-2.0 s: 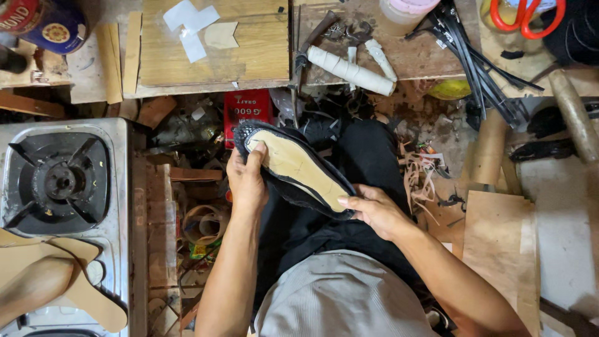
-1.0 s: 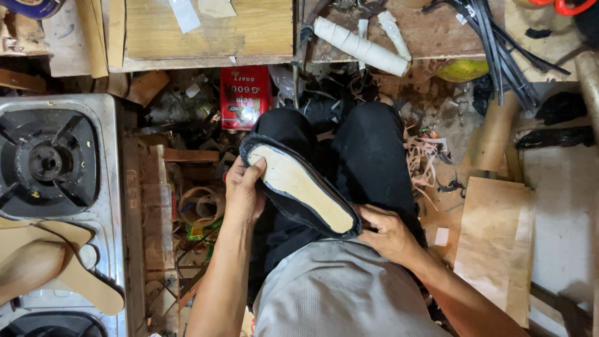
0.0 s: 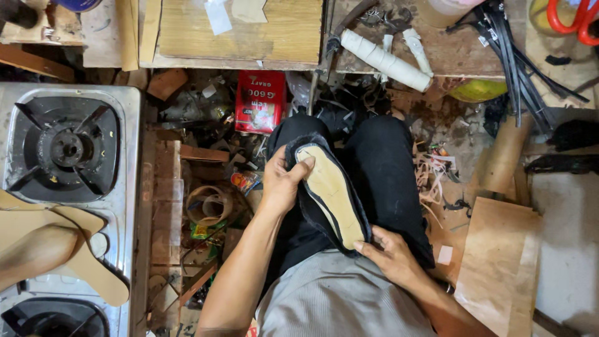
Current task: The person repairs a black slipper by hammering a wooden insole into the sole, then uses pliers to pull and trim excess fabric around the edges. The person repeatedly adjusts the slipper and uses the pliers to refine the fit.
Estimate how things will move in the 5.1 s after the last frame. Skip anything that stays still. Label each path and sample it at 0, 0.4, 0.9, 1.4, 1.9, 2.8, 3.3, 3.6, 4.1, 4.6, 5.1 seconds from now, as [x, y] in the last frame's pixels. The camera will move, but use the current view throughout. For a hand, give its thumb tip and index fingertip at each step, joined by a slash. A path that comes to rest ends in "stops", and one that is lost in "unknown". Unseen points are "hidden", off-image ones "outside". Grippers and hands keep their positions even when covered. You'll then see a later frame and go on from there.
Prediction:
black slipper on a wooden last: [328, 194] [331, 183] [339, 190] [341, 191] [346, 193] [359, 204] [361, 208] [358, 209] [354, 210] [353, 206] [329, 165]
pliers with white-wrapped handles: [401, 45] [401, 45] [401, 45] [405, 26] [453, 61] [391, 185] [399, 192] [392, 197] [381, 197] [376, 201] [419, 271]
left hand: [311, 160]/[309, 148] [314, 148]/[312, 136] [331, 155]/[332, 144] [336, 153]/[337, 142] [342, 157]/[343, 138] [361, 168]/[362, 145] [360, 181]/[366, 155] [359, 160]/[363, 159] [347, 183]/[354, 157] [343, 184]/[345, 154] [298, 147]/[292, 115]
right hand: [357, 245]/[353, 233] [360, 235]/[357, 220] [414, 121]/[420, 107] [413, 41]/[425, 21] [449, 92]/[452, 76] [383, 183]/[384, 191] [389, 195]/[398, 206] [384, 199]/[393, 210] [370, 196]/[375, 203] [377, 212]/[374, 213] [406, 203]/[385, 203]

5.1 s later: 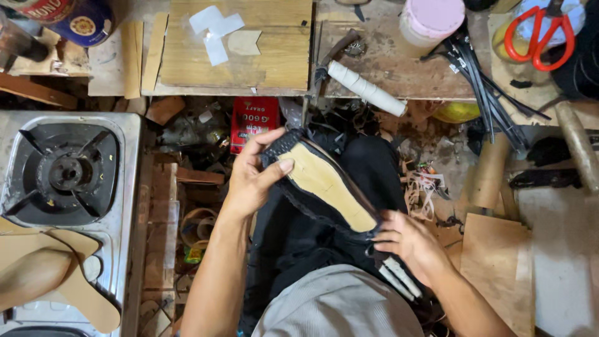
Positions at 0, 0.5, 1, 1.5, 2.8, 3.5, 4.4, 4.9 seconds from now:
black slipper on a wooden last: [320, 183] [330, 177] [320, 175] [315, 174] [323, 213] [332, 256] [335, 260] [336, 228]
left hand: [290, 167]/[283, 137] [265, 171]/[286, 153] [285, 175]/[295, 163] [282, 176]/[292, 166] [298, 198]/[313, 197] [312, 240]/[325, 226] [308, 237]/[319, 221] [307, 202]/[314, 205]
right hand: [395, 219]/[375, 220] [380, 204]/[380, 177] [352, 210]/[365, 182] [364, 218]/[368, 191] [359, 266]/[361, 226] [372, 246]/[369, 226] [365, 223]/[370, 221] [361, 192]/[361, 193]

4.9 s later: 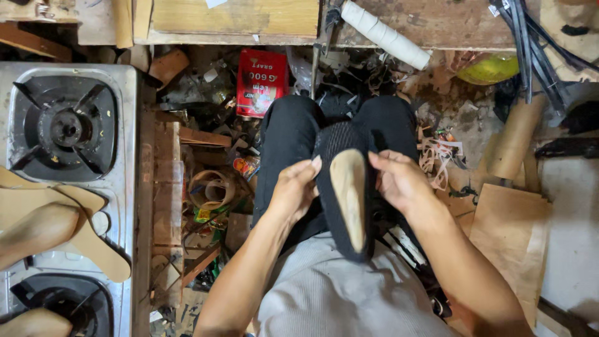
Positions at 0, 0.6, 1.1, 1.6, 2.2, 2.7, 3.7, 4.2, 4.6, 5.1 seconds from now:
black slipper on a wooden last: [345, 192] [348, 193] [340, 219] [354, 225] [298, 147] [309, 126] [344, 148] stops
pliers with white-wrapped handles: [402, 245] [402, 245] [402, 245] [402, 245] [402, 245] [407, 242] [410, 155] [404, 148] [411, 144] [432, 151]
left hand: [316, 164]/[323, 167] [321, 162]/[327, 169] [312, 182]/[323, 184] [323, 180]/[371, 189] [267, 128]/[305, 120] [274, 107]/[299, 104] [373, 166]/[365, 144] [374, 168]/[365, 148] stops
right hand: [374, 155]/[374, 156] [377, 159]/[379, 161] [373, 183]/[374, 180] [382, 194]/[359, 181] [390, 187]/[386, 184] [380, 245]/[392, 223] [398, 156]/[396, 158] [403, 162]/[407, 159] [408, 151]/[402, 153] [406, 154]/[398, 154]

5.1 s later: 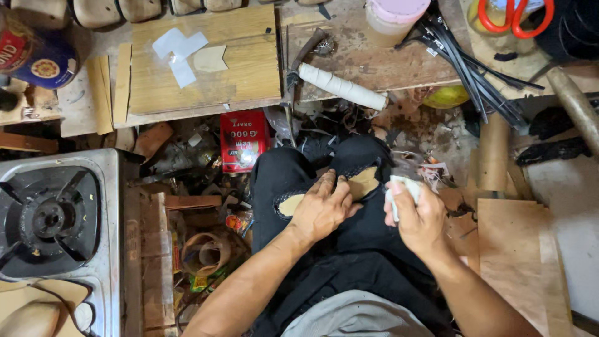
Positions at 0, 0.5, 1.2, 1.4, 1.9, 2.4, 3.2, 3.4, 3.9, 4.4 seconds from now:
black slipper on a wooden last: [328, 191] [327, 193] [331, 185] [335, 168] [318, 185] [326, 186] [326, 184] [323, 183] [322, 182] [325, 186]
pliers with white-wrapped handles: [402, 187] [379, 197] [404, 221] [397, 224] [317, 241] [322, 247] [313, 231] [338, 241] [318, 219] [323, 252]
left hand: [358, 208]/[344, 190] [357, 210]/[344, 192] [378, 184]/[369, 166] [332, 168]/[322, 150] [289, 219]/[282, 202] [295, 229]/[293, 214] [299, 203]/[291, 197] [294, 205]/[290, 193] [288, 219]/[288, 187] [290, 232]/[300, 198]
right hand: [386, 189]/[378, 190] [373, 202]/[375, 213] [396, 221]/[388, 228] [388, 221]/[381, 229] [323, 236]/[319, 232] [329, 240]/[326, 220] [327, 231]/[325, 218] [332, 231]/[329, 222] [324, 221]/[328, 225] [326, 249]/[321, 248]

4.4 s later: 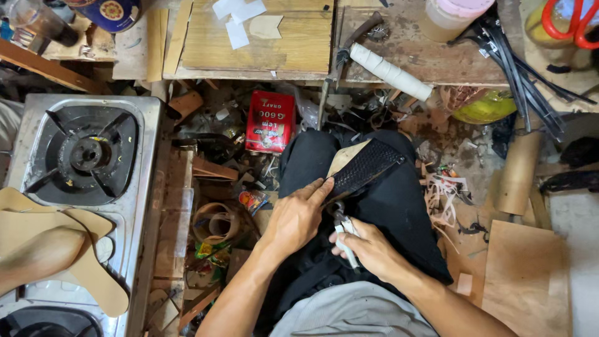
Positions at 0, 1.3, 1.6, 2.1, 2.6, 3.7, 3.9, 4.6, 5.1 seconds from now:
black slipper on a wooden last: [356, 170] [345, 180] [339, 216] [375, 215] [374, 220] [384, 231] [382, 233] [381, 237] [382, 230]
pliers with white-wrapped handles: [344, 232] [432, 42] [402, 169] [405, 187] [408, 197] [431, 207] [424, 206] [430, 207] [416, 211]
left hand: [313, 210]/[329, 178] [312, 200]/[303, 163] [331, 189]/[326, 161] [385, 192]/[374, 151] [387, 181]/[390, 157] [407, 196]/[400, 161] [404, 196]/[400, 160] [409, 194]/[403, 164] [399, 184]/[406, 167]
right hand: [341, 235]/[335, 234] [427, 62]/[429, 37] [398, 171]/[392, 172] [424, 202]/[402, 172] [422, 216]/[408, 181] [435, 222]/[426, 191] [436, 223]/[430, 189] [440, 228]/[433, 189] [412, 218]/[421, 191]

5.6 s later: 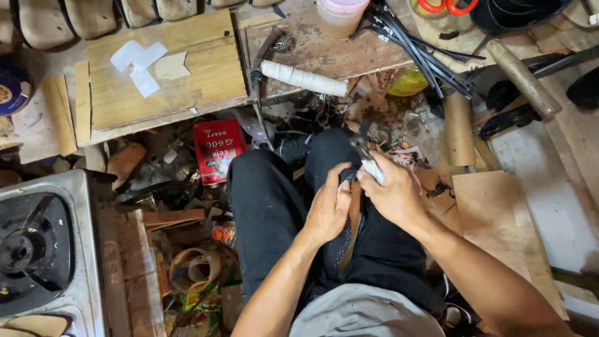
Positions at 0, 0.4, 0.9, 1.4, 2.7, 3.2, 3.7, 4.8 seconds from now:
black slipper on a wooden last: [344, 227] [352, 231] [344, 229] [349, 235] [343, 238] [347, 241] [348, 240] [333, 232]
pliers with white-wrapped handles: [370, 165] [381, 205] [369, 209] [381, 205] [371, 216] [377, 214] [376, 213] [344, 219]
left hand: [345, 184]/[347, 164] [357, 188]/[353, 164] [351, 186]/[354, 168] [354, 189]/[352, 164] [345, 198]/[345, 169] [352, 200]/[348, 168] [353, 203]/[347, 167] [315, 204]/[318, 182]
right hand: [362, 175]/[367, 155] [380, 215]/[376, 192] [372, 222]/[373, 186] [385, 218]/[382, 189] [371, 227]/[370, 196] [382, 228]/[381, 195] [378, 228]/[379, 190] [359, 238]/[350, 201]

